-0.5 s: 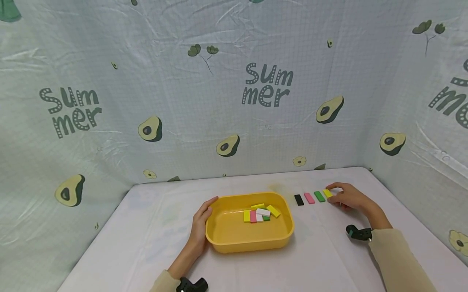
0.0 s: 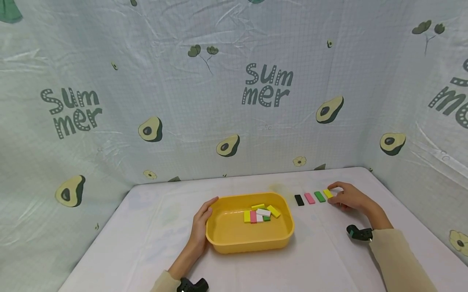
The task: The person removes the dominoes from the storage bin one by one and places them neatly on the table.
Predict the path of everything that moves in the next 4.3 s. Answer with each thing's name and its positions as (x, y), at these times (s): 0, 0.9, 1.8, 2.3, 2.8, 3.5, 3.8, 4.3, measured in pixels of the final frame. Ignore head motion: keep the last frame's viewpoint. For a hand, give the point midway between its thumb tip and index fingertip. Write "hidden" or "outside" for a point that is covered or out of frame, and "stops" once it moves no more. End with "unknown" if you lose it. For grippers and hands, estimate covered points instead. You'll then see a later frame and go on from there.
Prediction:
right hand: (325, 195) (313, 176) (259, 187) (242, 205) (245, 211) (246, 217) stops

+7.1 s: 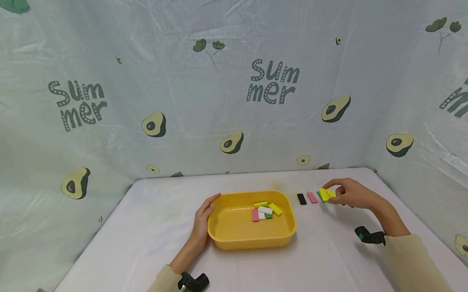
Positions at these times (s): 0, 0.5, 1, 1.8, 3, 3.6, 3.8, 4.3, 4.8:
yellow domino: (324, 195) (309, 211) stops
right hand: (320, 197) (307, 212) (305, 215) (306, 215) (291, 193) (254, 205) (250, 208) (251, 213) (251, 218)

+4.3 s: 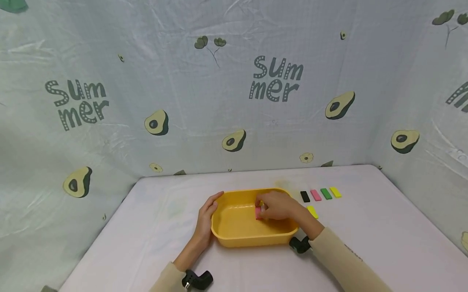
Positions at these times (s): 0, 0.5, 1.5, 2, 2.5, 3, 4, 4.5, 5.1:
pink domino: (258, 213) (259, 214) (263, 200) (293, 190) (321, 197) (325, 209) stops
right hand: (254, 211) (254, 216) (261, 202) (290, 193) (315, 199) (321, 211) (319, 212) (318, 204) (273, 201)

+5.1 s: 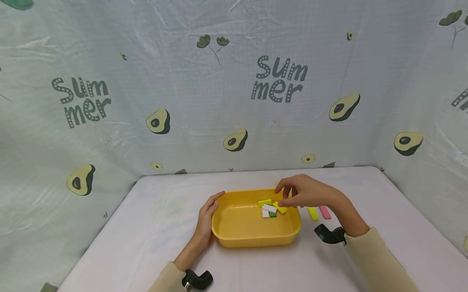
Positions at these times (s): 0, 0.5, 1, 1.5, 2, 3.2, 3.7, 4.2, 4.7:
white domino: (270, 208) (270, 208) (268, 209) (265, 209) (265, 211) (295, 196) (329, 201) (337, 210) (337, 210)
right hand: (274, 201) (264, 208) (264, 213) (260, 214) (261, 215) (291, 200) (325, 204) (333, 212) (333, 210)

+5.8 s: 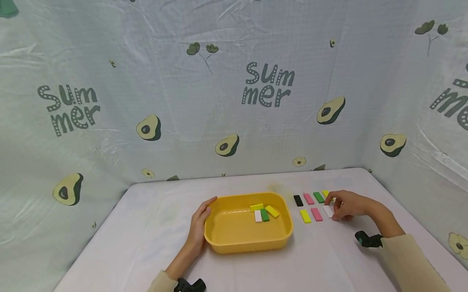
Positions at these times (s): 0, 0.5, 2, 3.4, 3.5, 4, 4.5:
right hand: (325, 212) (325, 212) (257, 198) (252, 219) (252, 219) stops

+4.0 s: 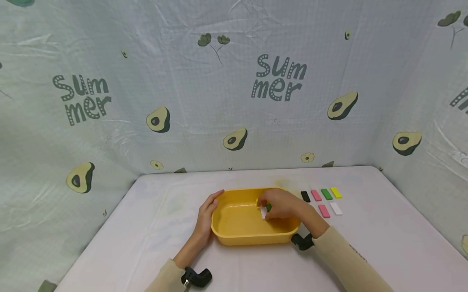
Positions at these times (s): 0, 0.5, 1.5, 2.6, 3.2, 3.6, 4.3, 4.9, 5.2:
white domino: (263, 213) (262, 215) (259, 212) (281, 190) (326, 191) (344, 196) (347, 206) stops
right hand: (259, 213) (257, 215) (253, 213) (277, 191) (320, 191) (338, 195) (341, 205) stops

